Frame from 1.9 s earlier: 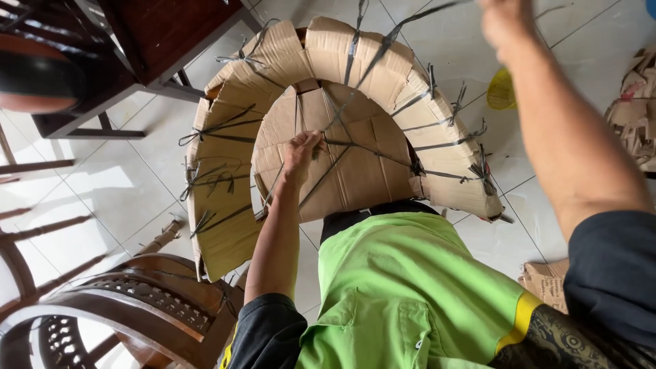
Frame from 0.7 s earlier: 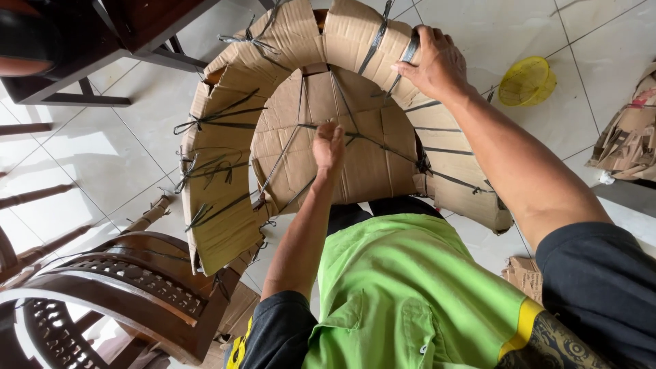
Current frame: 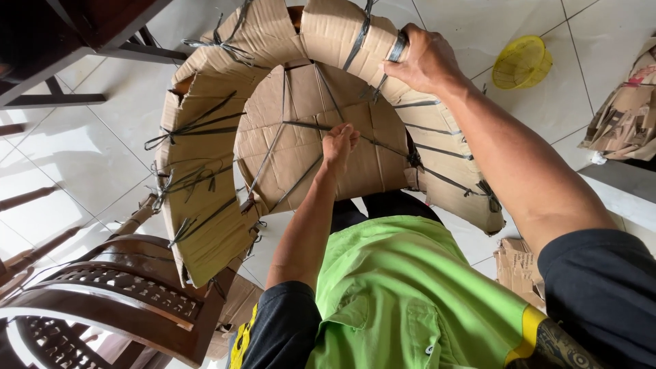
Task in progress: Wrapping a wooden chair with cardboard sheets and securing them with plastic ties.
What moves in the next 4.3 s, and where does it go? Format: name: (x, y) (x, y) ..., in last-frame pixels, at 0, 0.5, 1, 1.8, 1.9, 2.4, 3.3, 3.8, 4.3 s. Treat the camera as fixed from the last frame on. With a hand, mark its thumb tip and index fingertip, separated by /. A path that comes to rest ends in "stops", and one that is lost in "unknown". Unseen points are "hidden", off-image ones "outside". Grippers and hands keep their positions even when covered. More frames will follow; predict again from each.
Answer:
black plastic tie: (392, 59) (396, 60) (401, 57) (403, 61) (404, 61) (400, 47) (394, 67) (418, 45) (399, 49)
left hand: (352, 125)/(347, 132) (347, 132)/(349, 134) (344, 126)/(346, 122) (370, 92)/(370, 97) (366, 96)/(365, 101) (363, 104)/(367, 109) (354, 117)/(357, 123) (368, 94)/(373, 103) (394, 43)/(396, 59)
right hand: (385, 69)/(402, 47) (392, 69)/(397, 53) (389, 68)/(400, 54) (385, 67)/(391, 44) (385, 65)/(390, 38) (391, 62)/(402, 39) (410, 42)/(395, 16) (421, 33)/(416, 29) (397, 55)/(390, 65)

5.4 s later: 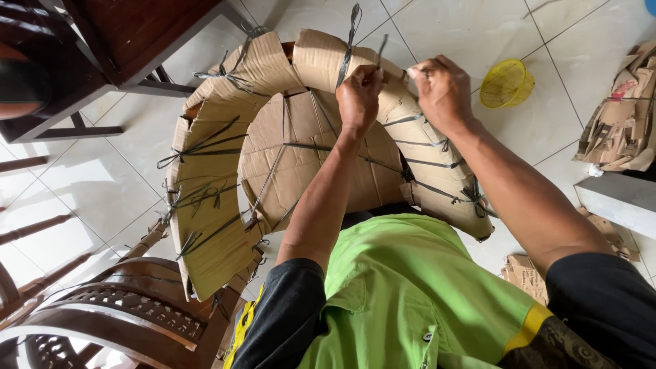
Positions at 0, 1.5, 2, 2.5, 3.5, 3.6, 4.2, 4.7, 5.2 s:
black plastic tie: (387, 70) (386, 71) (388, 83) (398, 81) (394, 83) (394, 86) (402, 69) (401, 72) (391, 78)
left hand: (381, 72)/(384, 73) (387, 61)/(384, 81) (372, 70)/(369, 62) (405, 85)/(388, 85) (384, 106)/(377, 114) (383, 108)/(375, 116) (384, 63)/(393, 71) (391, 71)/(396, 64) (380, 53)/(371, 47)
right hand: (416, 70)/(416, 70) (396, 77)/(392, 71) (421, 78)/(407, 90) (413, 77)/(398, 79) (411, 58)/(414, 63) (413, 58)/(415, 64) (416, 55)/(420, 64) (416, 61)/(417, 70) (413, 57)/(413, 65)

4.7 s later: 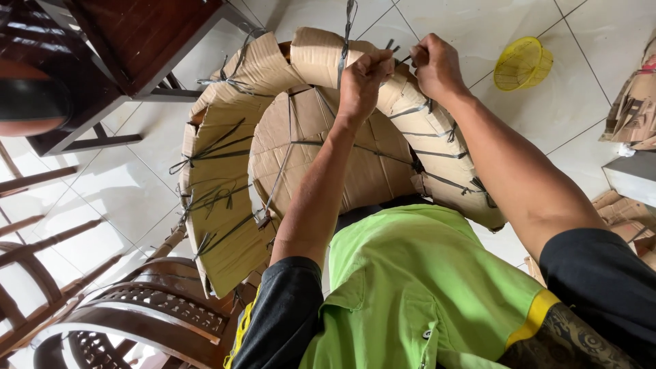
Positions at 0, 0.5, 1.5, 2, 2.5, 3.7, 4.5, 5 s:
black plastic tie: (399, 62) (388, 69) (388, 58) (387, 58) (387, 50) (396, 58) stops
left hand: (387, 61)/(392, 54) (374, 44)/(366, 39) (382, 65)/(367, 47) (390, 67)/(373, 48) (391, 56)/(385, 42) (392, 54)/(394, 57) (393, 49)/(389, 67) (391, 51)/(392, 59)
right hand: (414, 49)/(415, 58) (409, 45)/(409, 53) (397, 47)/(387, 44) (380, 53)/(383, 50) (388, 45)/(387, 43) (397, 44)/(410, 48) (409, 67)/(401, 69) (431, 24)/(431, 25)

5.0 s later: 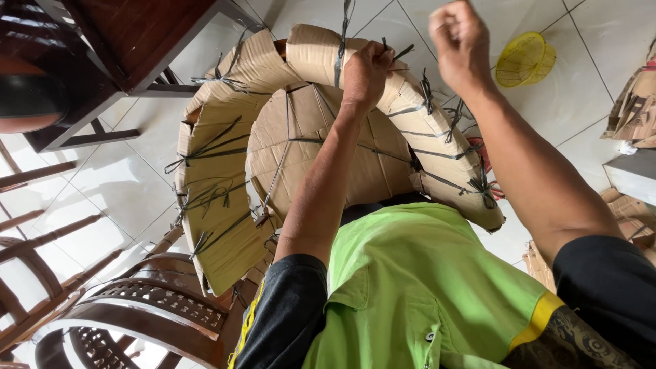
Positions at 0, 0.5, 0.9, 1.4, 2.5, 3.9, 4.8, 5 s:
black plastic tie: (397, 57) (392, 59) (386, 58) stops
left hand: (391, 49)/(392, 58) (389, 49)/(390, 59) (380, 40)/(378, 38) (378, 27)/(375, 24) (381, 65)/(385, 70) (383, 49)/(385, 68) stops
right hand: (432, 23)/(432, 23) (400, 47)/(403, 39) (396, 66)/(387, 54) (381, 68)/(389, 66) (390, 38)/(401, 50) (390, 61)/(385, 43) (390, 63)/(396, 57) (401, 45)/(401, 43)

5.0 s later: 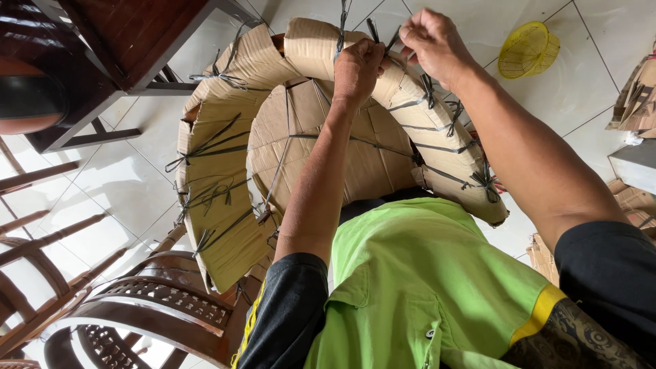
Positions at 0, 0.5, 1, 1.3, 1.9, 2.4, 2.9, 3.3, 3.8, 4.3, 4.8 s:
left hand: (384, 44)/(385, 60) (383, 43)/(384, 63) (388, 46)/(388, 58) (382, 49)/(388, 57) (385, 47)/(387, 58) (384, 41)/(382, 48) (383, 61)/(375, 28) (380, 58)/(373, 29) (374, 57)/(374, 53) (377, 60)/(376, 65) (380, 56)/(385, 65)
right hand: (402, 39)/(402, 37) (394, 53)/(398, 53) (401, 41)/(399, 51) (387, 54)/(384, 40) (391, 35)/(401, 63) (385, 54)/(382, 51) (386, 48)/(392, 45) (384, 51)/(379, 51) (399, 64)/(384, 58) (390, 54)/(386, 58) (392, 53)/(385, 59)

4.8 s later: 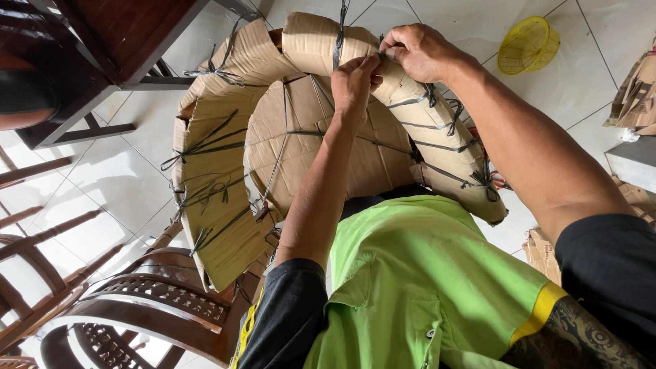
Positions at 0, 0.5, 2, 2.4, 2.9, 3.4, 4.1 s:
cardboard-wrapped wooden chair: (320, 132) (320, 132) (321, 153) (312, 191) (312, 199) (298, 124) (298, 124)
black plastic tie: (381, 53) (378, 56) (370, 81) hidden hidden hidden hidden
left hand: (377, 54)/(382, 63) (378, 62)/(372, 58) (254, 229)/(244, 226) (223, 275)/(209, 280) (222, 275)/(215, 278) (331, 320)/(329, 318) (352, 346)/(348, 339)
right hand: (390, 51)/(383, 57) (389, 52)/(383, 58) (427, 122)/(432, 99) (474, 172)/(490, 156) (446, 247)/(457, 236) (421, 326)/(432, 329) (433, 337)/(434, 341)

